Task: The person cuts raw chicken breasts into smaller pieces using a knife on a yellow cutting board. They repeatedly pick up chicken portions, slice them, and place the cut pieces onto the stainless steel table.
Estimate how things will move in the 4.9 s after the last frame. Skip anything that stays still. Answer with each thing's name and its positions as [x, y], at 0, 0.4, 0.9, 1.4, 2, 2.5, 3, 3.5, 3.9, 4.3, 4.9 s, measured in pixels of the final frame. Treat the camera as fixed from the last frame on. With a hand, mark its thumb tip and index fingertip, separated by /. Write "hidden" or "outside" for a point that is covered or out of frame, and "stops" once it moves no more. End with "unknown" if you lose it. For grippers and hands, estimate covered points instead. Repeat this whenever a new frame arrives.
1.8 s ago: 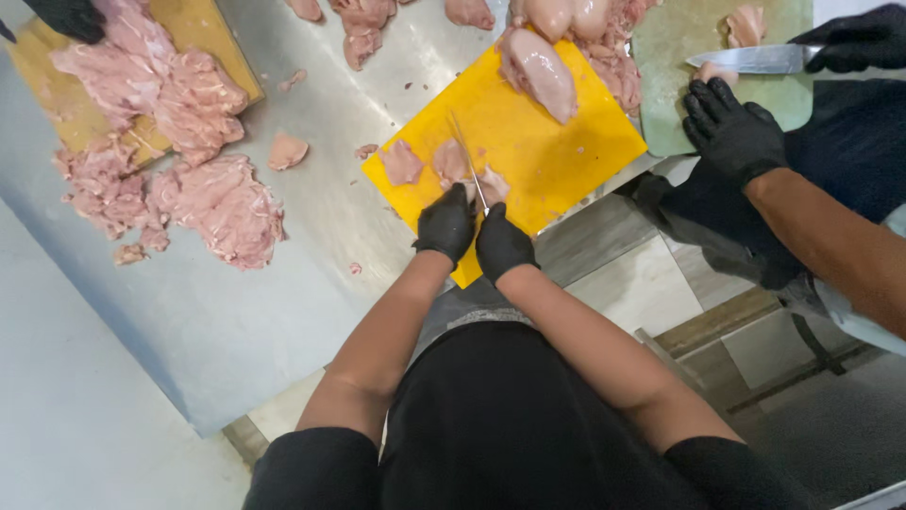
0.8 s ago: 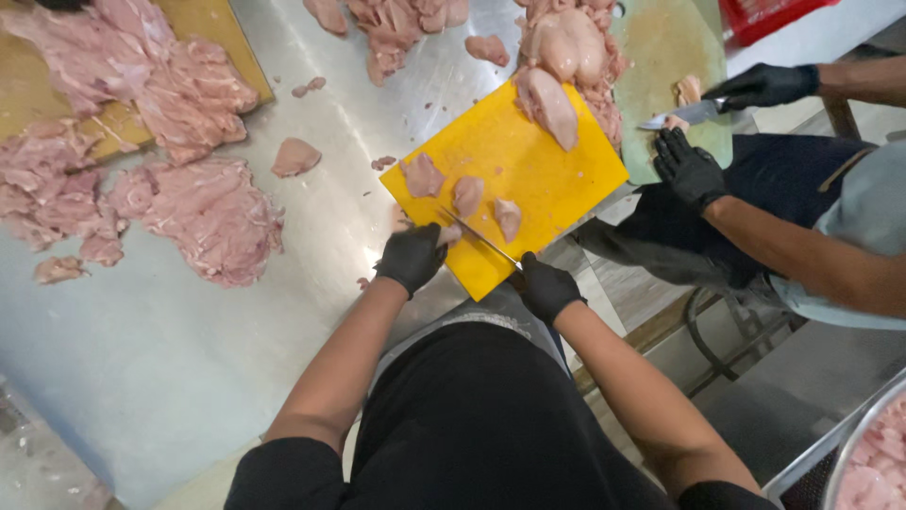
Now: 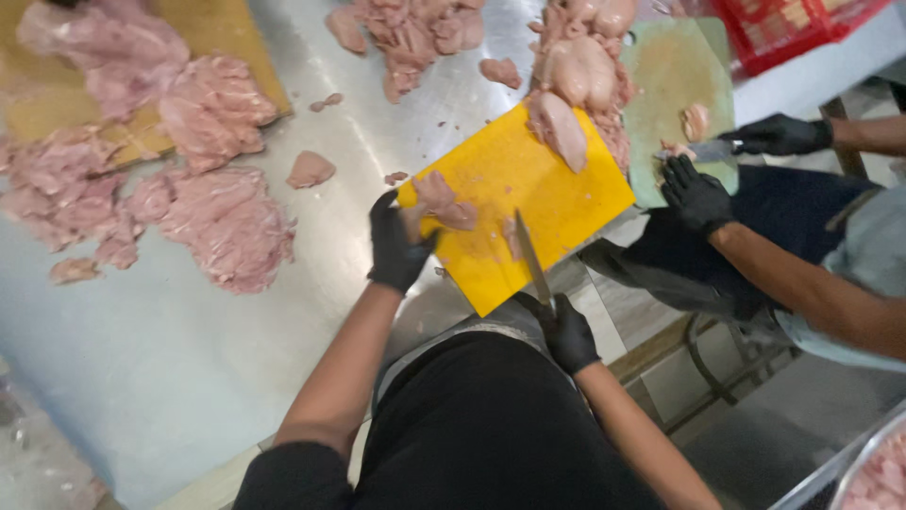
red-handled knife: [538, 276] [551, 283] [551, 266] [572, 254] [560, 259] [557, 256] [570, 269] [581, 271] [566, 250] [561, 228] [544, 188]
large chicken breast: [559, 129] [559, 129] [559, 129] [559, 129] [559, 129] [559, 129] [563, 136] [551, 159] [524, 197] [524, 191] [485, 207]
small chicken chunk: [512, 237] [512, 237] [512, 237] [517, 231] [488, 212] [505, 180] hidden hidden hidden hidden hidden
thin chicken slice: [432, 193] [430, 152] hidden hidden hidden hidden hidden hidden hidden hidden hidden
rounded chicken slice: [310, 170] [310, 170] [339, 174] [432, 84] stops
left hand: [437, 232]/[427, 207] [441, 135]/[424, 131] [349, 178]/[315, 160] [508, 244]/[502, 221] [468, 229]/[461, 213] [510, 179]/[495, 181] [550, 133]/[542, 106] [535, 177]/[524, 171] [485, 221]/[480, 223] [491, 198]/[486, 194] [450, 215]/[450, 206]
right hand: [539, 307]/[550, 300] [553, 315]/[563, 314] [544, 297]/[545, 300] [555, 289]/[556, 298] [547, 293]/[546, 302] [550, 295]/[553, 302] [562, 305]/[563, 313] [569, 306]/[568, 317] [555, 289]/[556, 298] [547, 261]/[548, 263] [490, 228]/[511, 191]

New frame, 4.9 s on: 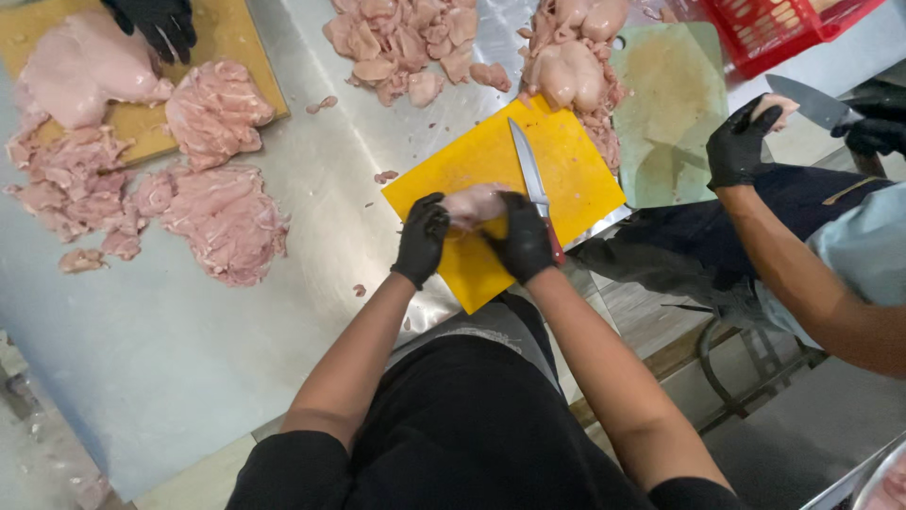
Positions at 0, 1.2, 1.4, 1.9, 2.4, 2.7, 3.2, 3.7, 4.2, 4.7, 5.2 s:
red-handled knife: [535, 188] [535, 188] [535, 188] [535, 188] [535, 188] [535, 188] [534, 183] [563, 200] [519, 273] [548, 256] [554, 256]
large chicken breast: [474, 205] [484, 256] [486, 257] [479, 257] [476, 240] [478, 245] [486, 238] [526, 220] [491, 244] [500, 230] [481, 206]
small chicken scrap: hidden hidden hidden hidden [549, 247] [591, 231] [449, 220] [303, 208] stops
left hand: [446, 217]/[446, 208] [500, 257]/[501, 245] [506, 247]/[502, 243] [509, 242]/[511, 231] [496, 211]/[497, 209] [496, 238]/[497, 214] [499, 226]/[483, 219] [506, 243]/[521, 217] [476, 268]/[462, 246] [503, 241]/[497, 220] [456, 219]/[438, 205]
right hand: [485, 230]/[505, 193] [502, 245]/[504, 239] [501, 235]/[499, 233] [507, 221]/[492, 229] [565, 239]/[549, 245] [601, 237]/[596, 235] [527, 219]/[537, 195] [559, 243]/[563, 234] [539, 318]/[539, 306] [545, 303]/[546, 302] [548, 301]/[551, 300]

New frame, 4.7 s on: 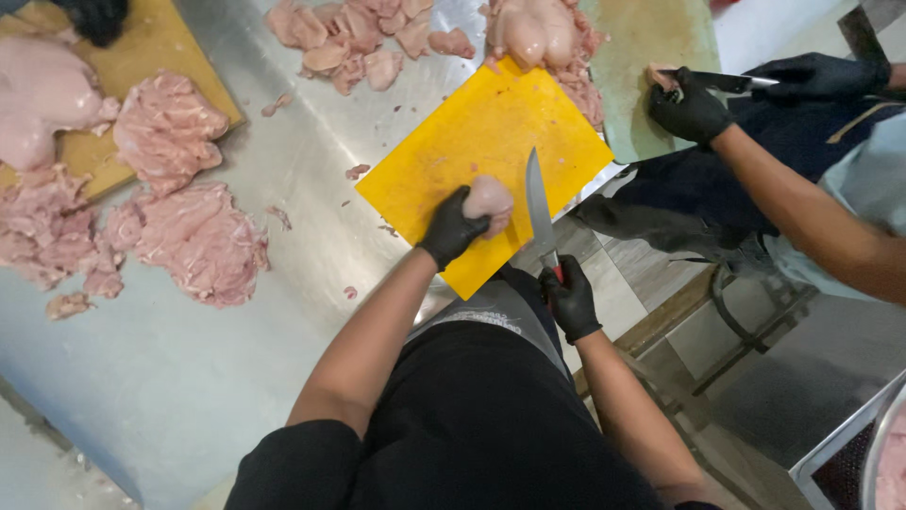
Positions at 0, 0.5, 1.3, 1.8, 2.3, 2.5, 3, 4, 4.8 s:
red-handled knife: [542, 224] [548, 223] [469, 236] [440, 187] [451, 195] [467, 199] [446, 209] [429, 197] [568, 274]
large chicken breast: [488, 205] [466, 183] [459, 180] [449, 184] [448, 179] [452, 183] [454, 183] [461, 189] [477, 192]
left hand: [493, 217]/[483, 196] [442, 201]/[421, 188] [447, 198]/[436, 200] [429, 198]/[420, 200] [406, 207]/[400, 207] [401, 193]/[394, 186] [421, 211]/[418, 210] [427, 216]/[425, 215] [490, 196]/[471, 198]
right hand: [545, 272]/[547, 271] [549, 270]/[551, 268] [473, 281]/[485, 268] [443, 237]/[457, 212] [471, 234]/[479, 214] [483, 247]/[493, 237] [469, 249]/[474, 236] [459, 233]/[460, 218] [580, 310]/[587, 306]

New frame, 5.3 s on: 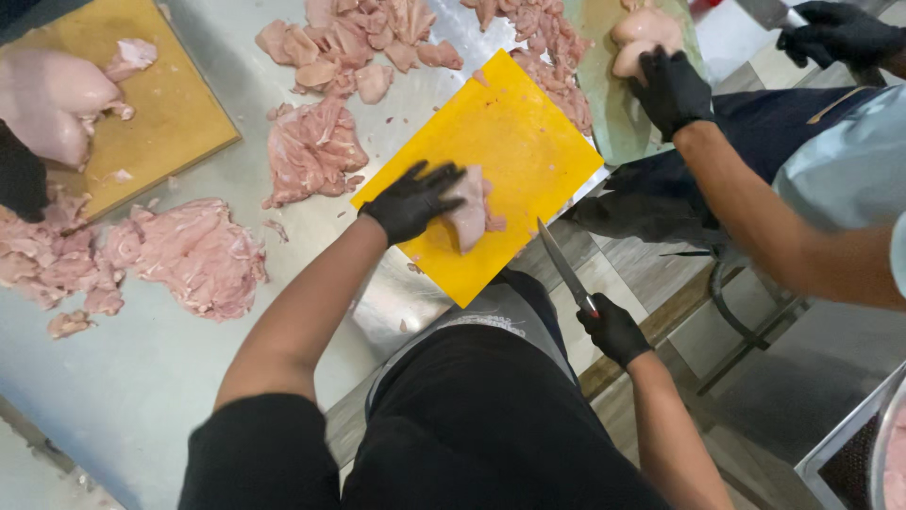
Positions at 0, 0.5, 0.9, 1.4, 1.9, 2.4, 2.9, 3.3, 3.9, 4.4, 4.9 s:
red-handled knife: [571, 278] [555, 241] [557, 223] [501, 236] [472, 202] [472, 225] [466, 237] [481, 208] [486, 210] [474, 250] [482, 257]
large chicken breast: [470, 205] [491, 191] [482, 191] [488, 190] [489, 195] [487, 197] [486, 198] [485, 194] [488, 194] [480, 201] [478, 198]
left hand: [440, 208]/[463, 197] [495, 205]/[484, 187] [451, 194]/[429, 170] [457, 211]/[454, 194] [455, 213]/[453, 200] [450, 223]/[449, 208] [453, 226]/[446, 210] [446, 214]/[431, 220] [461, 198]/[454, 199] [449, 207]/[443, 205] [453, 205]/[443, 187]
right hand: [584, 314]/[582, 315] [562, 281]/[568, 282] [556, 269]/[554, 265] [518, 267]/[517, 262] [484, 224]/[491, 221] [487, 246]/[500, 245] [483, 264]/[491, 268] [494, 243]/[502, 236] [492, 250]/[503, 249] [481, 280]/[492, 277] [495, 294]/[503, 281]

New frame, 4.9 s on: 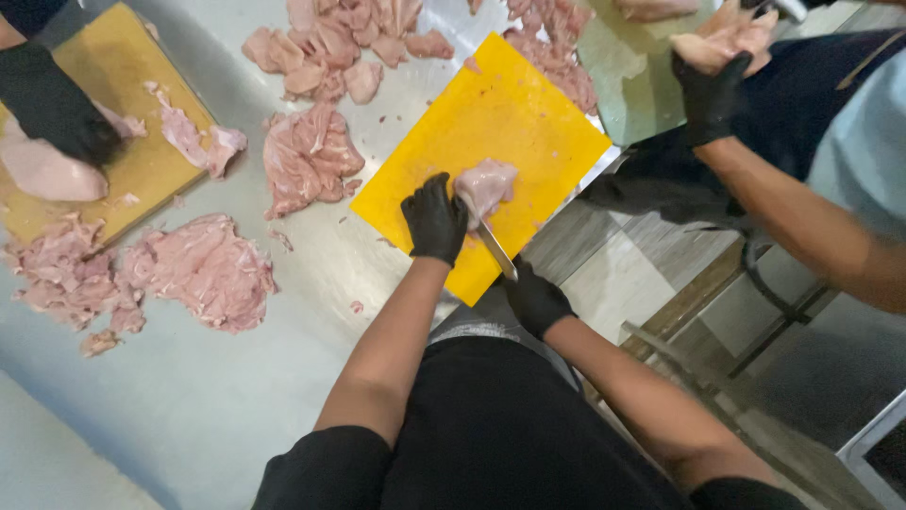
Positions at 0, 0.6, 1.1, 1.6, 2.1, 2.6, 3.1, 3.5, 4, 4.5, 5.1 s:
red-handled knife: [494, 248] [538, 273] [541, 240] [549, 223] [517, 224] [483, 182] [492, 215] [493, 244] [491, 237] [492, 246] [482, 239]
large chicken breast: [484, 188] [489, 183] [488, 180] [488, 180] [493, 185] [485, 186] [489, 190] [492, 209] [499, 205] [501, 208] [492, 207]
thin chicken slice: hidden [471, 224] [453, 234] [391, 151] hidden hidden hidden hidden hidden hidden hidden
left hand: [459, 198]/[447, 180] [464, 238]/[458, 226] [462, 238]/[455, 217] [407, 140]/[387, 135] [475, 180]/[465, 181] [469, 195]/[458, 192] [468, 194]/[457, 193] [464, 184]/[455, 188] [477, 208]/[466, 208] [478, 210]/[467, 211] [457, 205]/[442, 201]
right hand: [509, 285]/[517, 272] [562, 300]/[567, 283] [558, 275]/[568, 256] [558, 265]/[567, 262] [524, 260]/[534, 258] [493, 220]/[502, 210] [498, 245]/[507, 247] [490, 270]/[505, 269] [493, 263]/[491, 264] [499, 279]/[496, 266] [504, 257]/[500, 261]

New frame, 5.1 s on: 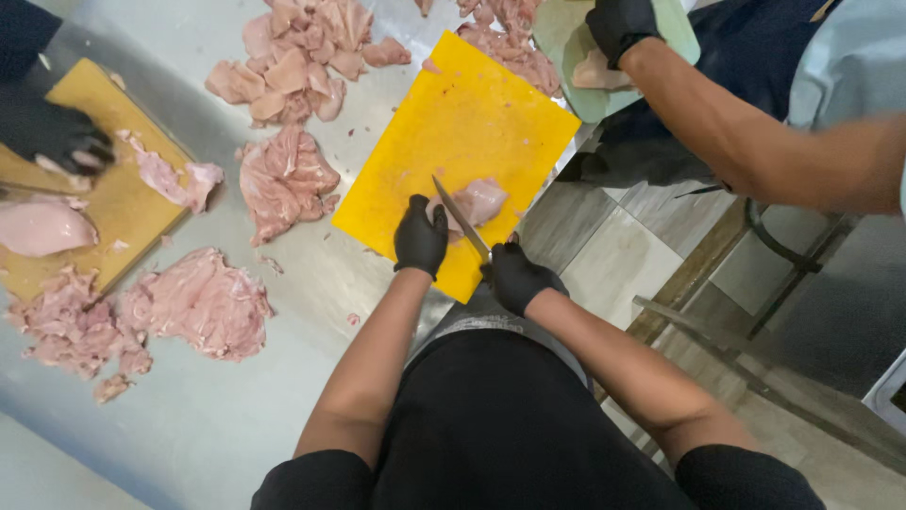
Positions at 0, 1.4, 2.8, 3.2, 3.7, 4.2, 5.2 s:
red-handled knife: [473, 235] [537, 235] [531, 229] [493, 250] [471, 231] [469, 245] [473, 263]
large chicken breast: [477, 203] [480, 208] [466, 210] [453, 205] stops
thin chicken slice: [444, 218] [246, 130] stops
left hand: [443, 206]/[428, 204] [482, 217]/[471, 213] [472, 207]/[450, 181] [446, 200]/[439, 201] [441, 199]/[435, 206] [438, 205]/[434, 210] [431, 188]/[421, 197]
right hand: [497, 250]/[494, 254] [539, 267]/[535, 276] [536, 256]/[534, 269] [513, 280]/[506, 239] [476, 260]/[483, 258] [473, 273]/[475, 284] [505, 280]/[497, 252]

